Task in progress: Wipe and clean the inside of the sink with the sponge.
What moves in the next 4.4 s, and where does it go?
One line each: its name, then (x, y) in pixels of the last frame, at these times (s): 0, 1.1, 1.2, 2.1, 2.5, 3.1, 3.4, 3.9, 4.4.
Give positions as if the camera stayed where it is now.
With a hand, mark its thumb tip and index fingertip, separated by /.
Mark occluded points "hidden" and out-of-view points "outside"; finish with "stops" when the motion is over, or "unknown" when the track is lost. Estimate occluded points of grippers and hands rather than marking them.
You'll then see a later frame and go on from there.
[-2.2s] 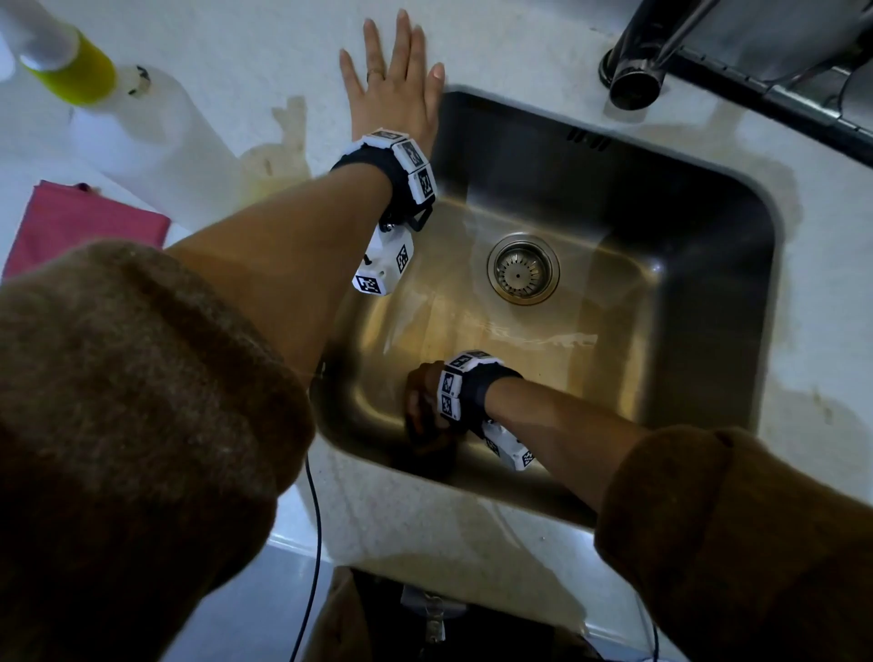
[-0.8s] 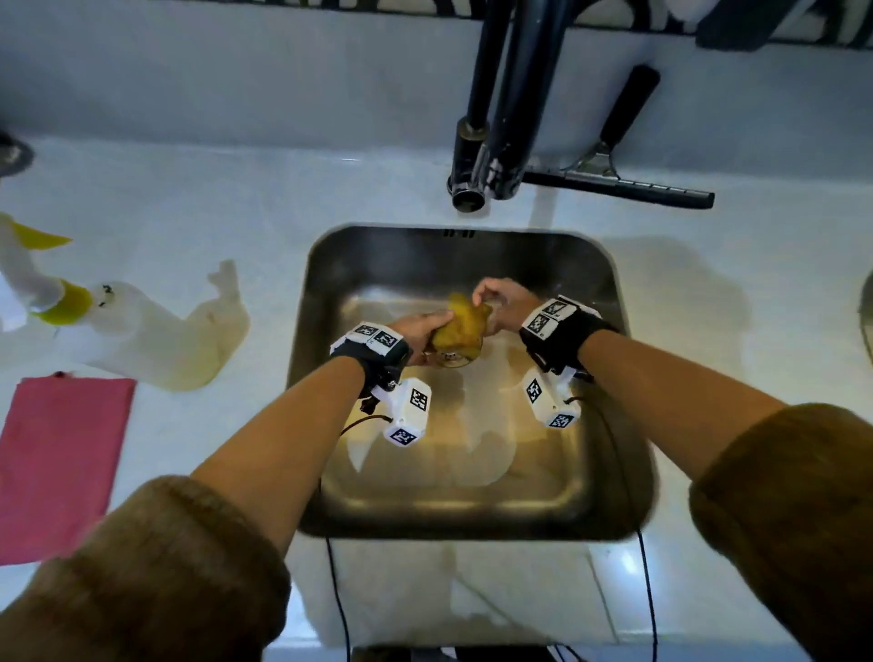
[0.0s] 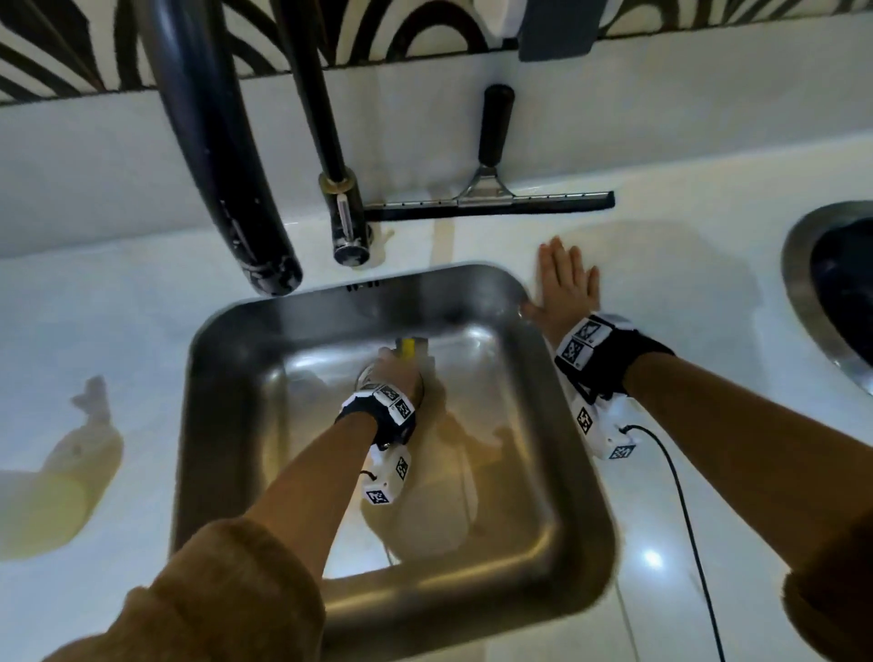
yellow and green sponge: (411, 351) (470, 390) (480, 413) (489, 358) (507, 425) (516, 505) (505, 540) (454, 513) (458, 424)
left hand: (411, 368)/(387, 358) (463, 407)/(465, 391) (472, 427)/(475, 415) (481, 372)/(491, 359) (486, 432)/(503, 423) (501, 513)/(509, 492) (480, 556)/(497, 533) (437, 505)/(455, 506) (442, 435)/(454, 420)

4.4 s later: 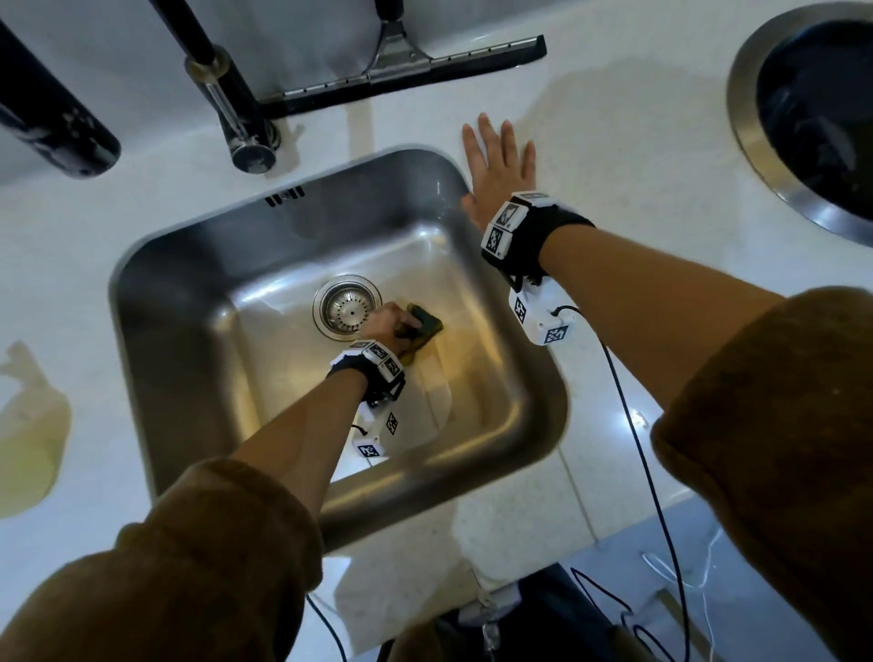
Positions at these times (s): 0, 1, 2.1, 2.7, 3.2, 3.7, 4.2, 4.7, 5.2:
yellow and green sponge: (420, 326) (448, 365) (461, 449) (348, 289) (317, 268) (332, 212) outside (245, 40) (260, 73)
left hand: (406, 340)/(417, 323) (428, 373)/(440, 361) (461, 455)/(469, 447) (337, 305)/(343, 294) (303, 270)/(296, 276) (277, 279)/(248, 262) (178, 315)/(82, 257) (164, 323)/(91, 262) (159, 327)/(88, 261)
right hand: (468, 198)/(471, 129) (466, 199)/(470, 130) (467, 197)/(471, 127) (362, 242)/(378, 256) (300, 249)/(326, 263) (312, 207)/(322, 198) (225, 11)/(247, 14) unknown

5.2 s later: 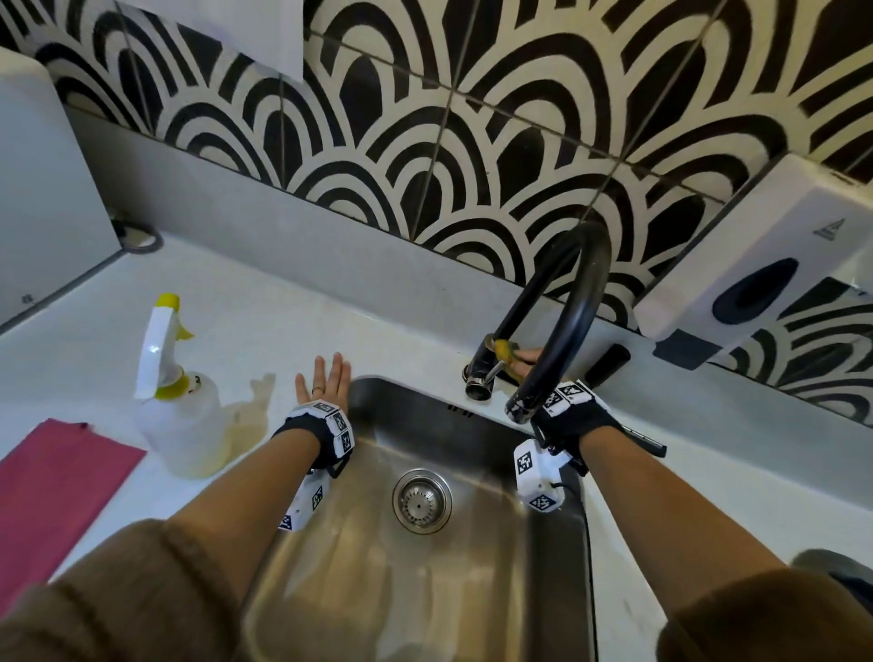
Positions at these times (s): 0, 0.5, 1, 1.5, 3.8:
yellow and green sponge: (506, 356) (486, 329) (478, 343) (539, 349) (509, 359)
left hand: (332, 424)/(341, 364) (351, 419)/(362, 362) (356, 424)/(369, 365) (359, 426)/(369, 365) (417, 435)/(425, 372)
right hand: (511, 363)/(514, 356) (500, 333)/(490, 319) (491, 345)/(488, 343) (550, 363)/(539, 342) (519, 350)/(519, 350)

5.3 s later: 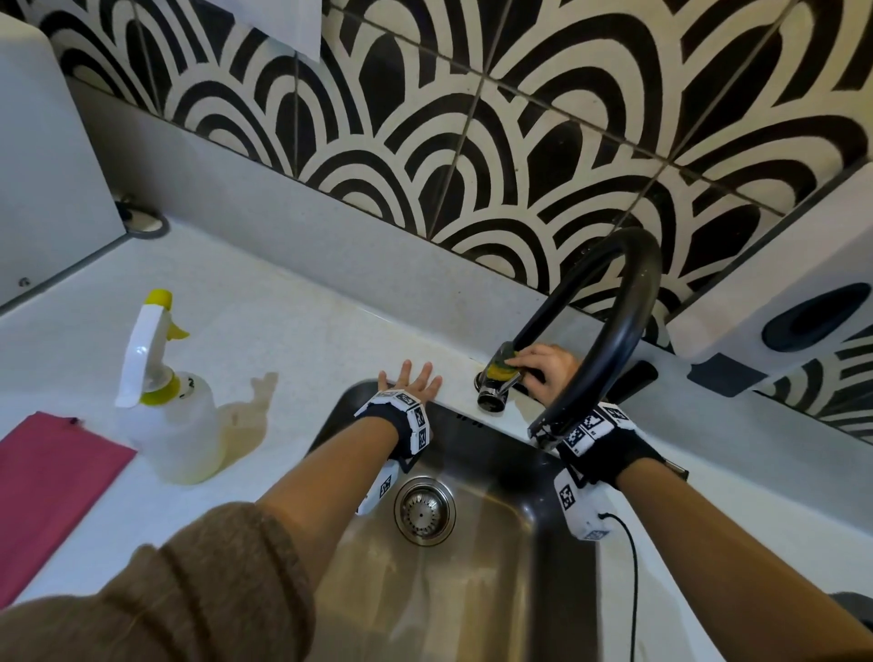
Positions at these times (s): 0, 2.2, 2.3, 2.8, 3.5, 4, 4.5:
yellow and green sponge: (503, 366) (476, 385) (476, 388) (489, 409) (477, 473) (392, 528) (162, 612)
left hand: (422, 440)/(435, 378) (422, 440)/(436, 378) (422, 439)/(435, 377) (421, 440)/(435, 378) (418, 447)/(432, 410) (407, 503)/(393, 524) (187, 574)/(183, 554)
right hand: (518, 375)/(507, 360) (487, 428)/(487, 403) (481, 434)/(479, 407) (501, 428)/(482, 417) (483, 481)/(479, 462) (400, 520)/(401, 506) (214, 569)/(214, 555)

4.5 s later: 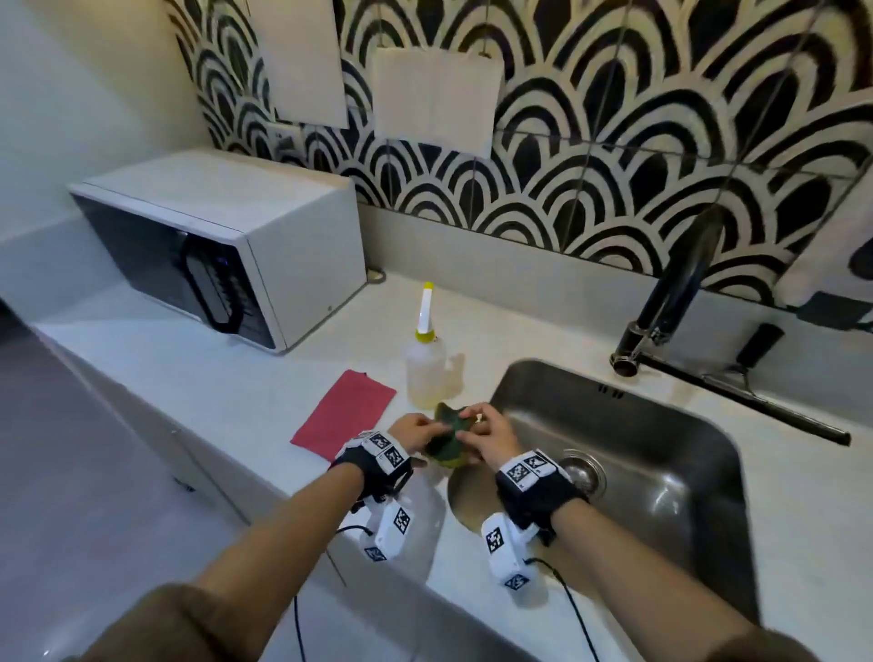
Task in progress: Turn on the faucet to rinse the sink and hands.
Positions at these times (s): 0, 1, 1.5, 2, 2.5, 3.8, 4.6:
yellow and green sponge: (447, 433) (424, 422) (413, 417) stops
left hand: (447, 433)/(440, 430) (498, 409)/(503, 393) (570, 401)/(566, 372) (575, 414)/(573, 387) (547, 414)/(545, 401) (578, 430)/(580, 447) (599, 407)/(595, 467)
right hand: (458, 437)/(461, 422) (578, 418)/(579, 408) (645, 361)/(652, 338) (632, 366)/(637, 343) (649, 383)/(646, 375) (650, 462)/(641, 463) (694, 502)/(681, 506)

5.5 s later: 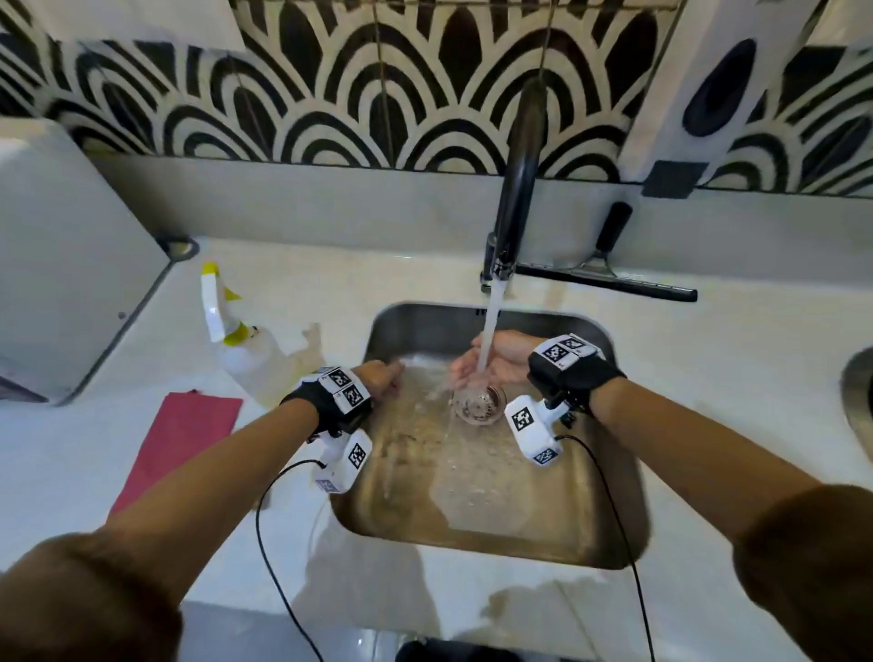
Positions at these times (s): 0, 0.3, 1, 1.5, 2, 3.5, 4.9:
left hand: (398, 366)/(402, 392) (404, 359)/(409, 386) (399, 364)/(403, 392) (399, 368)/(400, 395) (386, 367)/(381, 382) (367, 366)/(358, 346) (364, 340)/(354, 344)
right hand: (470, 347)/(456, 375) (462, 420)/(453, 454) (457, 400)/(445, 426) (487, 367)/(468, 378) (452, 421)/(441, 443) (409, 393)/(385, 414) (484, 383)/(469, 385)

